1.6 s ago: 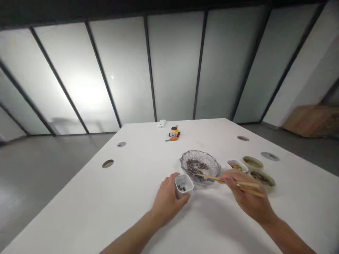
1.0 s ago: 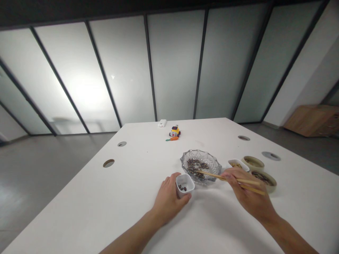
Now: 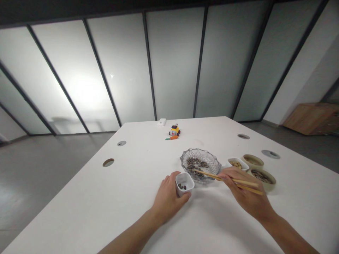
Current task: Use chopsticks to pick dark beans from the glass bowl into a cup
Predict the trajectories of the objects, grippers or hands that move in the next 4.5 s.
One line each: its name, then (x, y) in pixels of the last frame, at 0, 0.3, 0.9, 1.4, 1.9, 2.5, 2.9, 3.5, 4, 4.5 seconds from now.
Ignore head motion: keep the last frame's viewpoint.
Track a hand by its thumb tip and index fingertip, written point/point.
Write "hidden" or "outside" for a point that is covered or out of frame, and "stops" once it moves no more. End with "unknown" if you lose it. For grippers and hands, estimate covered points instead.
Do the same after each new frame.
pair of wooden chopsticks: (229, 180) (229, 180) (229, 179) (226, 180) (222, 180) (225, 178) (222, 179) (224, 178) (229, 168) (231, 171)
right hand: (223, 175)/(219, 179) (222, 175)/(218, 180) (223, 174)/(220, 179) (221, 175)/(216, 180) (216, 178)/(213, 181) (221, 175)/(216, 178) (217, 177)/(214, 179) (220, 175)/(215, 178) (238, 160)/(233, 166) (230, 165)/(224, 169)

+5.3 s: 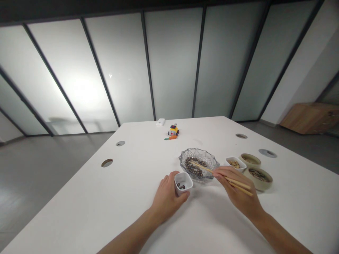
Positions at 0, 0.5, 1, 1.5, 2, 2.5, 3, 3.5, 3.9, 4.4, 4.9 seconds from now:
pair of wooden chopsticks: (221, 176) (215, 179) (217, 179) (217, 180) (217, 180) (221, 177) (226, 169) (222, 172) (223, 173) (222, 175) (216, 178)
dark bean: hidden hidden hidden hidden hidden hidden (182, 163) (181, 173) hidden hidden hidden
right hand: (216, 175)/(212, 176) (211, 178)/(207, 180) (215, 176)/(211, 178) (215, 176)/(210, 179) (213, 177)/(209, 179) (218, 173)/(214, 176) (234, 161)/(229, 167) (232, 162)/(227, 167) (230, 160)/(226, 167) (219, 174)/(214, 175) (213, 176)/(209, 178)

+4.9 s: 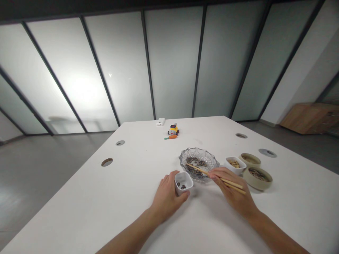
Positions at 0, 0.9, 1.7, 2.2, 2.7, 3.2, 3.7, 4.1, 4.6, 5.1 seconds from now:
pair of wooden chopsticks: (216, 178) (218, 178) (217, 176) (216, 177) (227, 170) (237, 170) (227, 176) (231, 171) (232, 164) (224, 171)
dark bean: hidden hidden hidden hidden hidden hidden hidden hidden (181, 160) (176, 175)
right hand: (212, 175)/(208, 178) (214, 175)/(210, 178) (213, 175)/(209, 174) (211, 175)/(208, 176) (228, 163)/(221, 167) (241, 162)/(232, 168) (219, 172)/(218, 176) (227, 166)/(222, 171) (241, 154)/(232, 160) (234, 161)/(227, 167)

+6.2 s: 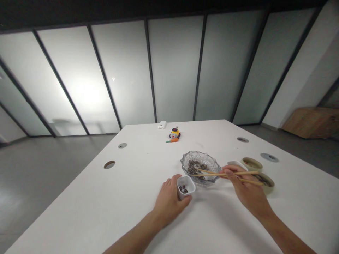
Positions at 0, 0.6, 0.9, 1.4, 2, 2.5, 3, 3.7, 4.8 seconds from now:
pair of wooden chopsticks: (229, 175) (228, 175) (223, 178) (223, 180) (228, 170) (225, 175) (231, 171) (222, 179) (221, 178)
dark bean: hidden hidden hidden hidden (187, 164) (182, 175) hidden hidden hidden
right hand: (224, 169)/(221, 172) (224, 171)/(220, 174) (217, 176)/(213, 178) (219, 175)/(214, 179) (233, 162)/(232, 166) (232, 166)/(228, 170) (240, 165)/(231, 169) (217, 177)/(215, 180) (218, 176)/(214, 179)

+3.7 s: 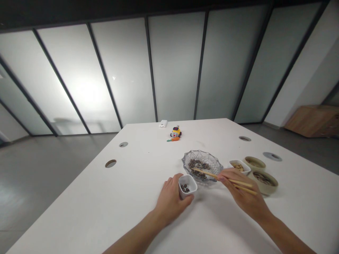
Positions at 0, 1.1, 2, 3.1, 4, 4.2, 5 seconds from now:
pair of wooden chopsticks: (225, 179) (223, 178) (229, 169) (237, 171) (234, 177) (229, 179) (230, 175)
right hand: (219, 177)/(217, 180) (220, 176)/(217, 178) (236, 161)/(236, 164) (246, 160)/(241, 167) (231, 172)/(226, 175) (224, 175)/(221, 179) (228, 168)/(224, 172)

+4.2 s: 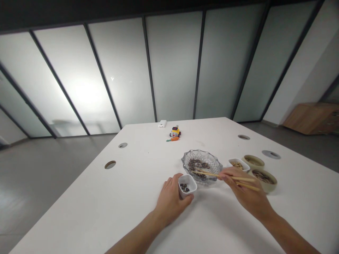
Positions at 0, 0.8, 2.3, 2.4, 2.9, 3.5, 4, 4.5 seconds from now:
right hand: (222, 174)/(219, 178) (226, 167)/(223, 171) (221, 173)/(219, 175) (221, 174)/(219, 175) (218, 177)/(215, 178) (223, 175)/(219, 177) (217, 176)/(214, 176) (221, 175)/(217, 176)

